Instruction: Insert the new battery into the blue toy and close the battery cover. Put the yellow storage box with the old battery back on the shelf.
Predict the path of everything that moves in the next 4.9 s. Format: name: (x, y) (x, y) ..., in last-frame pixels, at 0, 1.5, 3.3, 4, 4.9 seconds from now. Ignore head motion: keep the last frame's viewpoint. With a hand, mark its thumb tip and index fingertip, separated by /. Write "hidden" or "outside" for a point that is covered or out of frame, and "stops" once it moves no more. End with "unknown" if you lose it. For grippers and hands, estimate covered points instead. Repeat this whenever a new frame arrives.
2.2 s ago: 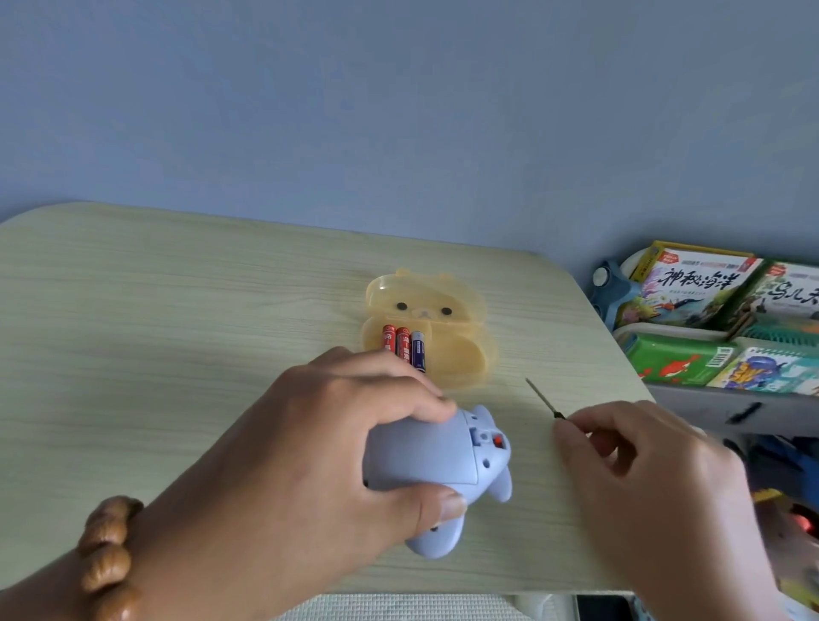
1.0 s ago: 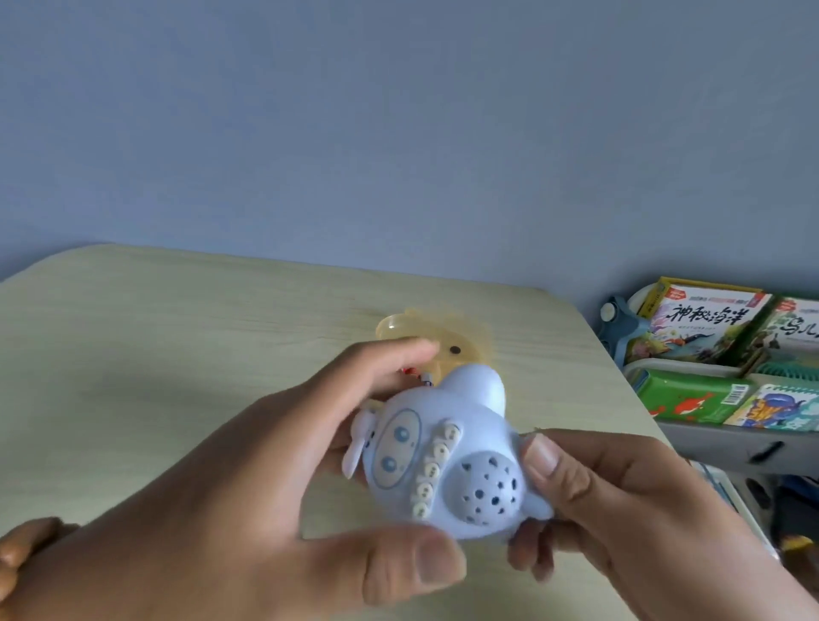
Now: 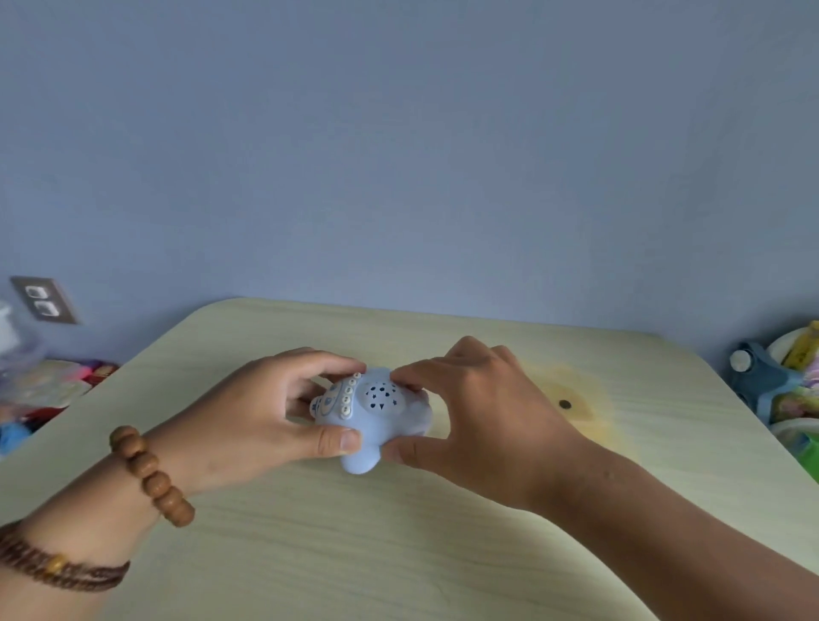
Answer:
yellow bear-face storage box: (573, 410) (573, 410) outside (566, 513) (474, 322)
left hand: (357, 448)/(364, 369) (534, 576)/(527, 541) outside/(571, 603) outside/(553, 464) (424, 304)/(433, 265)
right hand: (379, 444)/(391, 383) (629, 564)/(611, 545) outside (635, 559)/(582, 456) (486, 371)/(504, 274)

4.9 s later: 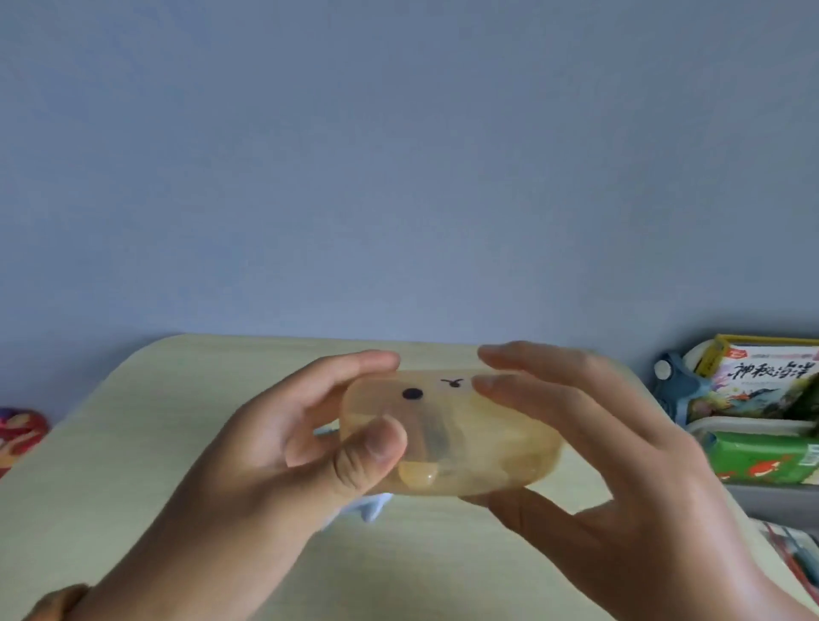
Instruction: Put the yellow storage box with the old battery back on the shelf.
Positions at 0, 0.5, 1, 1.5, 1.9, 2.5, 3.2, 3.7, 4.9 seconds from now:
yellow bear-face storage box: (448, 431) (470, 435) (490, 437) hidden hidden hidden hidden hidden hidden
small black screwdriver: (647, 558) (647, 558) (675, 498) hidden hidden hidden hidden hidden hidden
right hand: (461, 477)/(471, 375) (626, 619)/(660, 577) (678, 494)/(679, 520) unknown

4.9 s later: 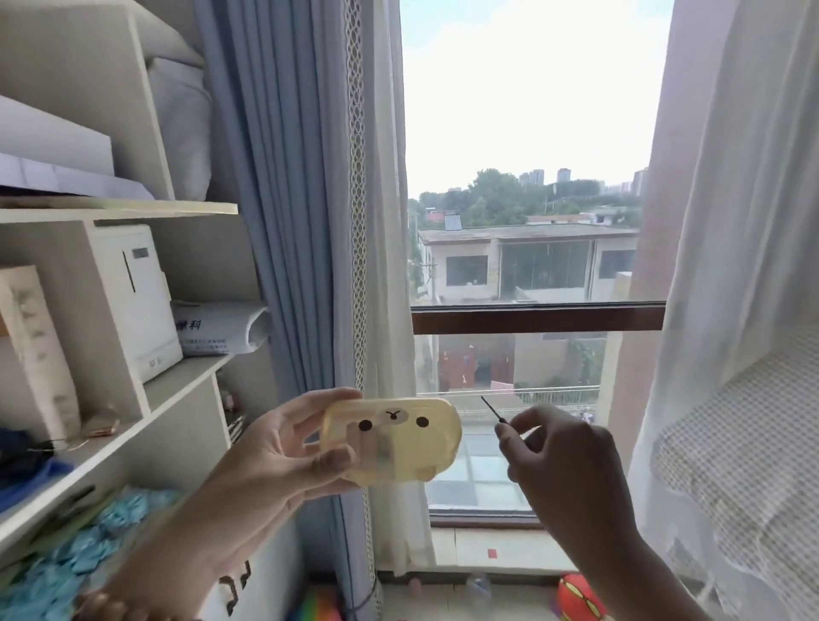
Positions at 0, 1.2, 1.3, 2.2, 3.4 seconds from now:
yellow bear-face storage box: (390, 439) (274, 310) (259, 318) (189, 351) (172, 374)
small black screwdriver: (502, 420) (316, 307) (293, 310) (210, 340) (198, 358)
left hand: (356, 472)/(363, 404) (279, 313)/(255, 311) (266, 319)/(238, 320) (210, 352)/(158, 345) (176, 387)/(140, 363)
right hand: (492, 428)/(505, 440) (310, 312)/(319, 314) (290, 319)/(298, 318) (210, 338)/(216, 345) (190, 355)/(195, 358)

